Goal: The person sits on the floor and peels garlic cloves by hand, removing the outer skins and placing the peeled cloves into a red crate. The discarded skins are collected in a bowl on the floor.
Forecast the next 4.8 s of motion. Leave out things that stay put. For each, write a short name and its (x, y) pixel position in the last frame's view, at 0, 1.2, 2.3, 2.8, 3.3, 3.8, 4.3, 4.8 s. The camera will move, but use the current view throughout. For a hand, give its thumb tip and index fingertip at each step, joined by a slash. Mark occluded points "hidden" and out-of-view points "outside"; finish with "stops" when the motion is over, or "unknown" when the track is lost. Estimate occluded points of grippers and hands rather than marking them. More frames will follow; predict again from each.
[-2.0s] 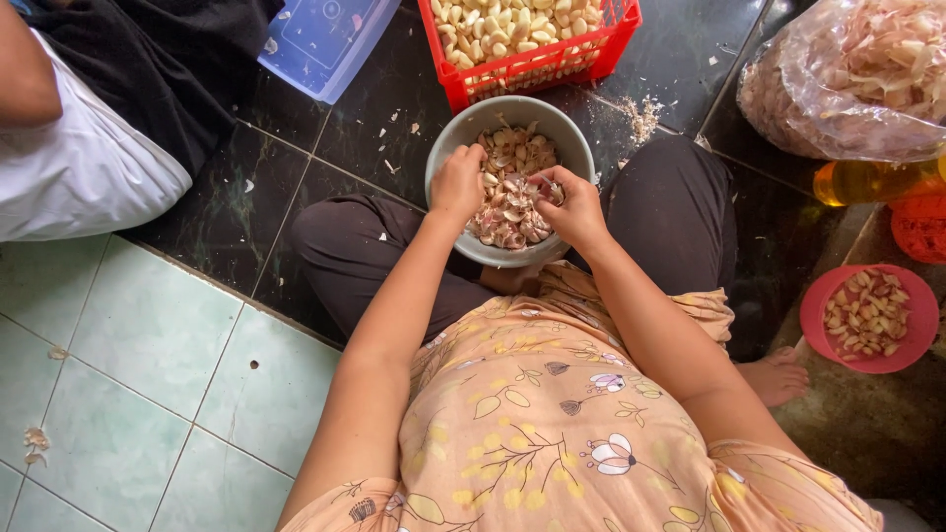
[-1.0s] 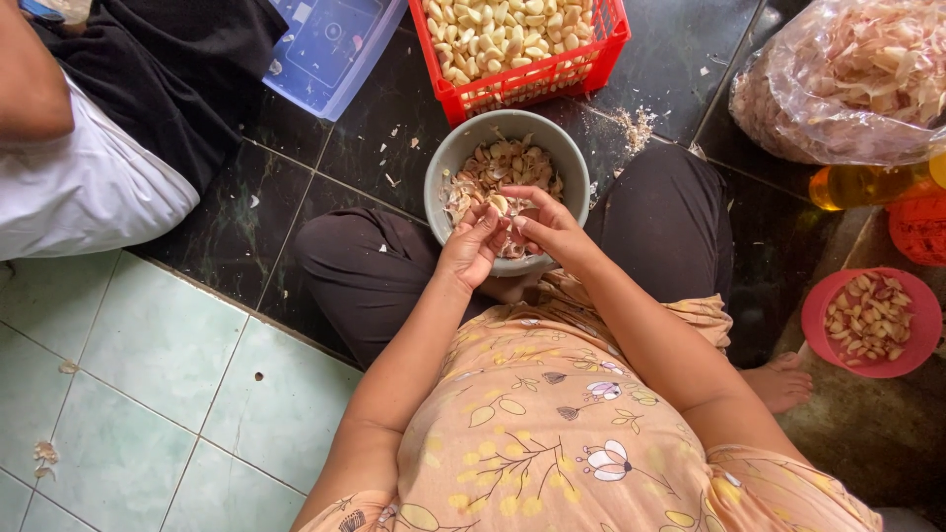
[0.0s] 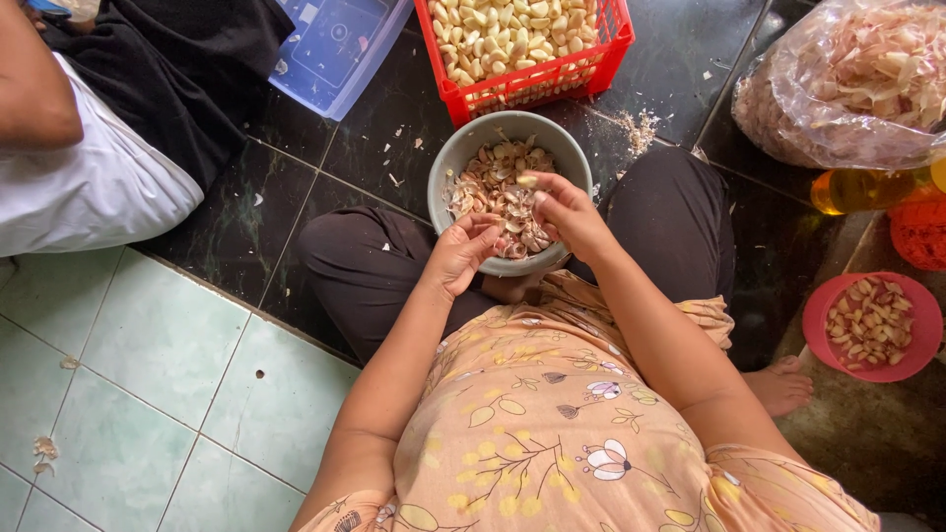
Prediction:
garlic clove: hidden (500, 225) (510, 254) (489, 228) (492, 225) (493, 225) (492, 233) (497, 223)
left hand: (498, 229)/(496, 216) (510, 228)/(498, 228) (516, 267)/(516, 248) (495, 235)/(484, 215) (498, 233)/(486, 215) (500, 228)/(490, 212) (502, 236)/(486, 225) (494, 230)/(487, 213)
right hand: (539, 197)/(526, 175) (509, 225)/(506, 218) (529, 195)/(523, 187) (506, 237)/(495, 218) (514, 226)/(503, 208) (511, 224)/(503, 215) (525, 213)/(518, 197) (517, 216)/(512, 207)

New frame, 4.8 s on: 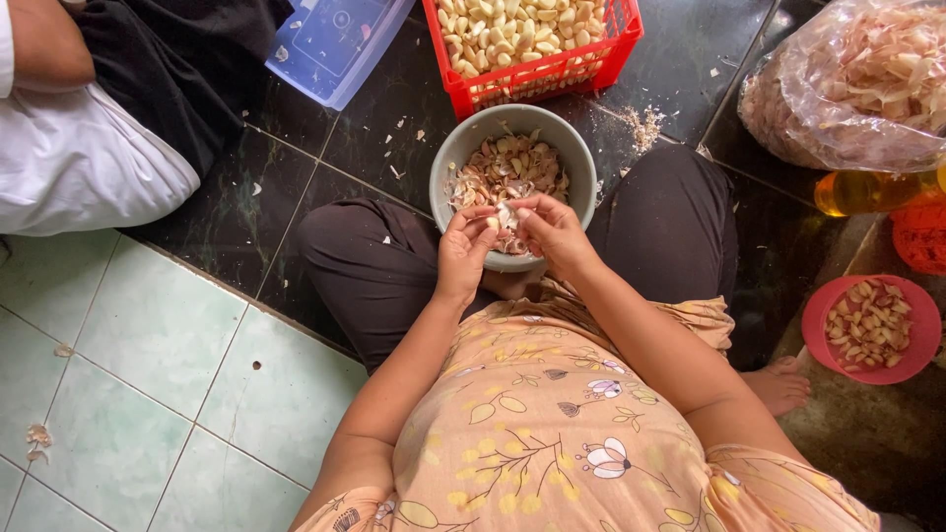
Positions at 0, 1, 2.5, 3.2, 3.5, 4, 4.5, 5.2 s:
left hand: (496, 226)/(490, 208) (484, 161)/(484, 156) (512, 220)/(501, 213) (504, 223)/(507, 213) (513, 232)/(508, 213) (517, 232)/(513, 219) (501, 213)/(491, 209) (501, 216)/(491, 210)
right hand: (520, 213)/(515, 203) (565, 188)/(564, 178) (517, 217)/(510, 207) (519, 209)/(515, 208) (530, 193)/(524, 188) (529, 198)/(523, 192) (512, 223)/(505, 203) (511, 224)/(505, 210)

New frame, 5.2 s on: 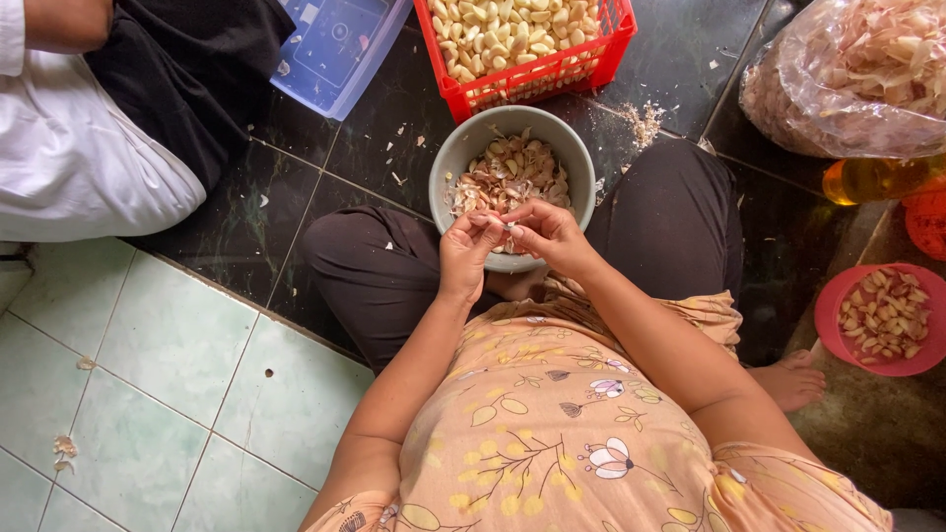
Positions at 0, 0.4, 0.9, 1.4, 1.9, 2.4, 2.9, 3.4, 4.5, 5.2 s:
garlic clove: (504, 225) (507, 220) (504, 227) (485, 148) hidden hidden hidden hidden hidden hidden
left hand: (500, 221)/(491, 215) (510, 224)/(506, 212) (509, 233)/(499, 219) (491, 164)/(482, 142) (502, 209)/(497, 209) (503, 217)/(496, 210) (506, 223)/(498, 219) (515, 228)/(505, 210) (508, 221)/(497, 201) (507, 225)/(494, 212)
right hand: (511, 229)/(503, 216) (524, 205)/(518, 194) (517, 219)/(511, 214) (548, 191)/(549, 183) (532, 204)/(533, 184) (516, 221)/(505, 200) (512, 223)/(505, 211) (523, 212)/(518, 209) (517, 215)/(510, 205) (526, 205)/(519, 196)

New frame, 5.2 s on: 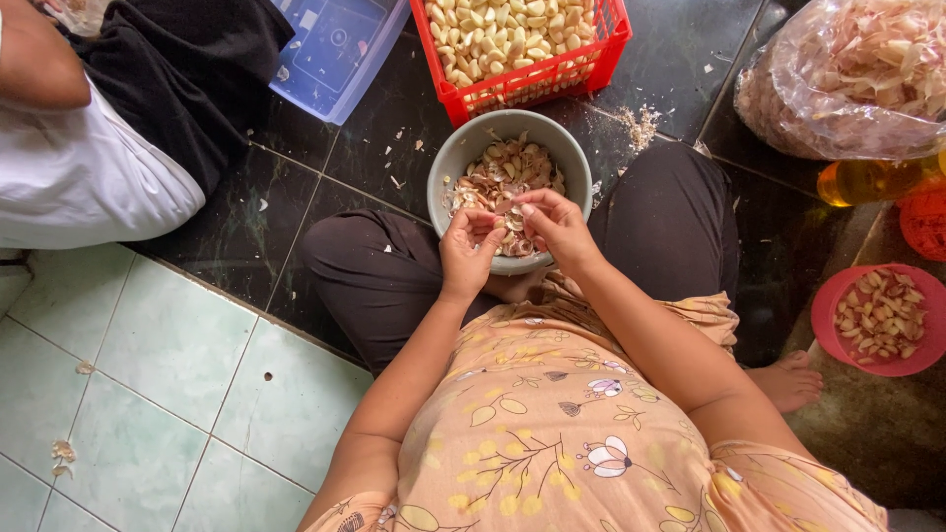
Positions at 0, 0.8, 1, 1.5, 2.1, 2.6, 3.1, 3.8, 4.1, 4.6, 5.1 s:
left hand: (507, 227)/(494, 214) (480, 236)/(489, 222) (475, 122)/(466, 86) (510, 207)/(510, 201) (519, 183)/(537, 171) (509, 214)/(508, 207) (496, 211)/(490, 214) (510, 213)/(501, 218) (518, 221)/(509, 224) (499, 215)/(498, 210) (512, 227)/(507, 215)
right hand: (526, 207)/(519, 197) (542, 189)/(534, 174) (531, 201)/(529, 189) (535, 205)/(542, 192) (544, 187)/(551, 180) (545, 187)/(530, 187) (521, 220)/(510, 201) (523, 214)/(517, 202) (524, 211)/(522, 207) (515, 213)/(515, 216) (522, 204)/(521, 206)

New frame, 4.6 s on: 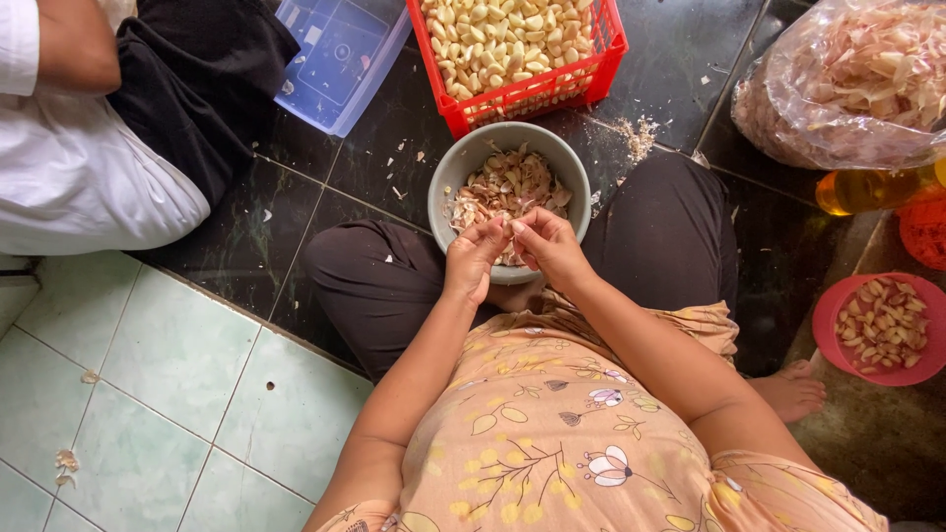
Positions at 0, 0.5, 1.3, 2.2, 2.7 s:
left hand: (499, 225)/(498, 220) (513, 237)/(507, 224) (507, 240)/(482, 221) (515, 209)/(512, 205) (509, 227)/(508, 199)
right hand: (515, 223)/(515, 225) (522, 214)/(522, 216) (513, 237)/(506, 219) (552, 190)/(546, 187) (553, 201)/(555, 184)

